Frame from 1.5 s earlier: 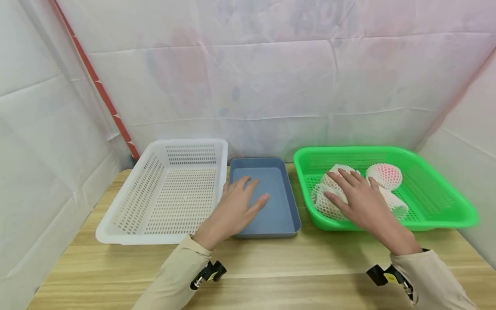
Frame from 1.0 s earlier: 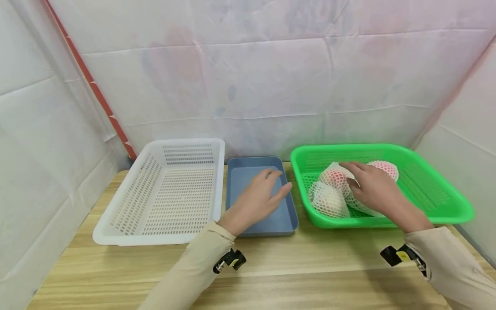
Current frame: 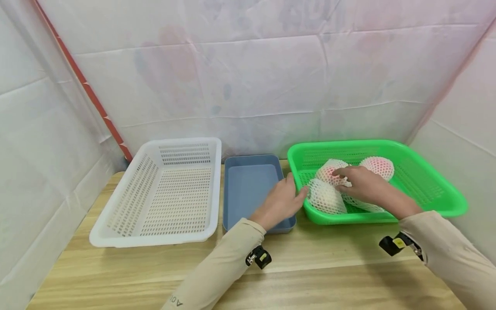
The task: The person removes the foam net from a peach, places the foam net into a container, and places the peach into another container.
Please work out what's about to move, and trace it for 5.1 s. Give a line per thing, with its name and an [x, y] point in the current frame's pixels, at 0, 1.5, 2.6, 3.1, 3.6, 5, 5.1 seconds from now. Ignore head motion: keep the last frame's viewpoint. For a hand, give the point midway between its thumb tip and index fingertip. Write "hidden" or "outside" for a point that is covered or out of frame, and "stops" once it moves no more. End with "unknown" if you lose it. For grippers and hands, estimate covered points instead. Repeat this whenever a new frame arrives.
yellow and pink peach: [326, 197] [319, 196] [321, 194] [324, 180] [310, 175] [270, 260] [269, 261]
white foam net: [325, 196] [317, 195] [319, 194] [321, 179] [307, 175] [269, 261] [268, 262]
left hand: [309, 180] [306, 188] [308, 186] [302, 172] [286, 164] [269, 260] [268, 261]
right hand: [344, 183] [329, 196] [328, 196] [330, 181] [314, 175] [273, 259] [272, 260]

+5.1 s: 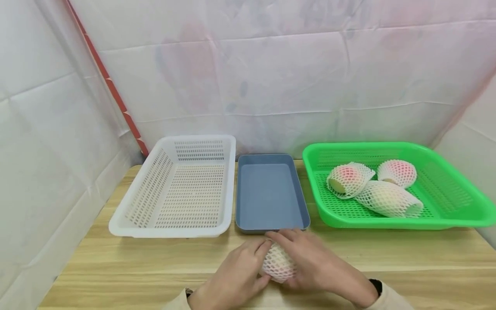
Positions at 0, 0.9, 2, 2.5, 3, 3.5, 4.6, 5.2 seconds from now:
left hand: [279, 262] [260, 244] [261, 226] [260, 228] [265, 226] stops
right hand: [282, 260] [308, 243] [320, 231] [321, 232] [304, 248] [294, 262] [287, 261] [287, 261]

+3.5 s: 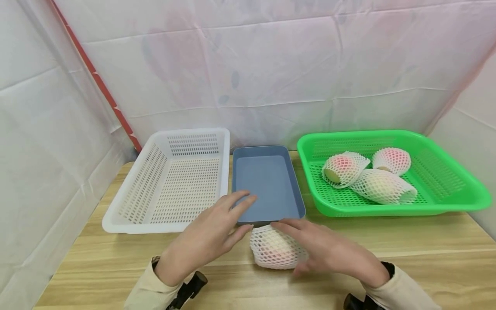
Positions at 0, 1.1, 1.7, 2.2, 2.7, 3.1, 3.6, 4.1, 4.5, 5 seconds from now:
yellow and pink peach: [278, 247] [275, 249] [274, 249] [273, 249] [274, 249] [280, 232] [285, 205] [282, 183] [277, 188] [282, 188]
white foam net: [277, 247] [273, 249] [272, 249] [270, 250] [271, 249] [277, 232] [282, 206] [281, 184] [276, 189] [280, 189]
left hand: [263, 215] [262, 216] [260, 216] [260, 216] [259, 214] [257, 209] [263, 196] [260, 179] [256, 186] [263, 191]
right hand: [290, 252] [283, 252] [283, 252] [284, 253] [285, 252] [290, 235] [294, 207] [291, 186] [288, 191] [292, 191]

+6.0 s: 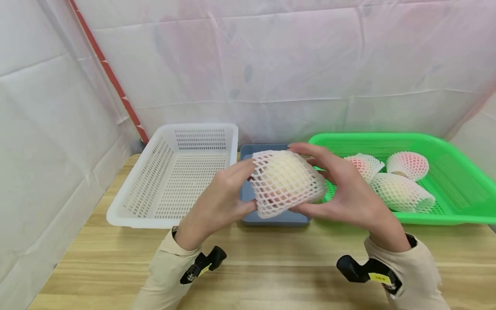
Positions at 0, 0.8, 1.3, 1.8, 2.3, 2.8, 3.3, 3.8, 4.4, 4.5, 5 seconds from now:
yellow and pink peach: [285, 179] [283, 172] [283, 172] [280, 169] [279, 170] [275, 172] [273, 171] [272, 173] stops
white foam net: [285, 183] [284, 175] [285, 176] [282, 175] [280, 176] [278, 177] stops
left hand: [275, 186] [269, 175] [272, 180] [270, 176] [268, 178] [266, 179] [267, 178] [263, 179] [274, 182] [273, 182] [278, 184]
right hand: [300, 182] [300, 174] [301, 173] [301, 171] [301, 171] [307, 166] [303, 167] stops

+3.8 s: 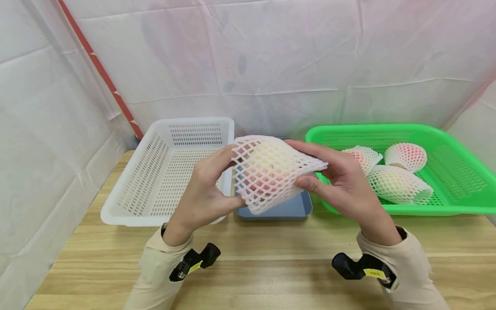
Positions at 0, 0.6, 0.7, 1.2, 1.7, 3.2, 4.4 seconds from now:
yellow and pink peach: [269, 169] [270, 171] [269, 172] [268, 172] [262, 164] [229, 148] [223, 146]
white foam net: [273, 172] [273, 173] [273, 173] [271, 175] [269, 170] [280, 153] [271, 160]
left hand: [260, 176] [271, 179] [270, 178] [276, 180] [266, 172] [239, 148] [231, 147]
right hand: [299, 163] [302, 161] [302, 160] [298, 162] [299, 159] [308, 147] [295, 154]

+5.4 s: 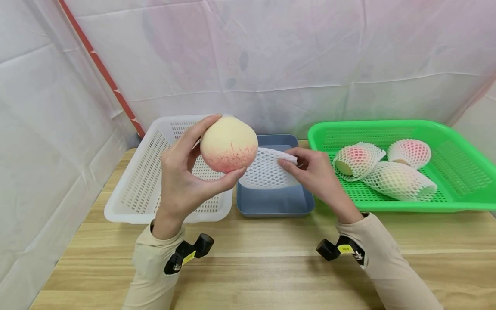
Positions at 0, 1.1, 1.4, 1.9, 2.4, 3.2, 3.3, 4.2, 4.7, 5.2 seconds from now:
yellow and pink peach: [229, 146] [229, 146] [229, 145] [229, 145] [230, 145] [233, 146] [235, 146] [235, 146] [231, 146] [205, 146]
white foam net: [268, 170] [266, 179] [265, 182] [265, 185] [265, 187] [265, 186] [265, 185] [266, 182] stops
right hand: [289, 161] [284, 171] [283, 174] [283, 176] [283, 178] [283, 175] [283, 174] [282, 180] [282, 175] [281, 174]

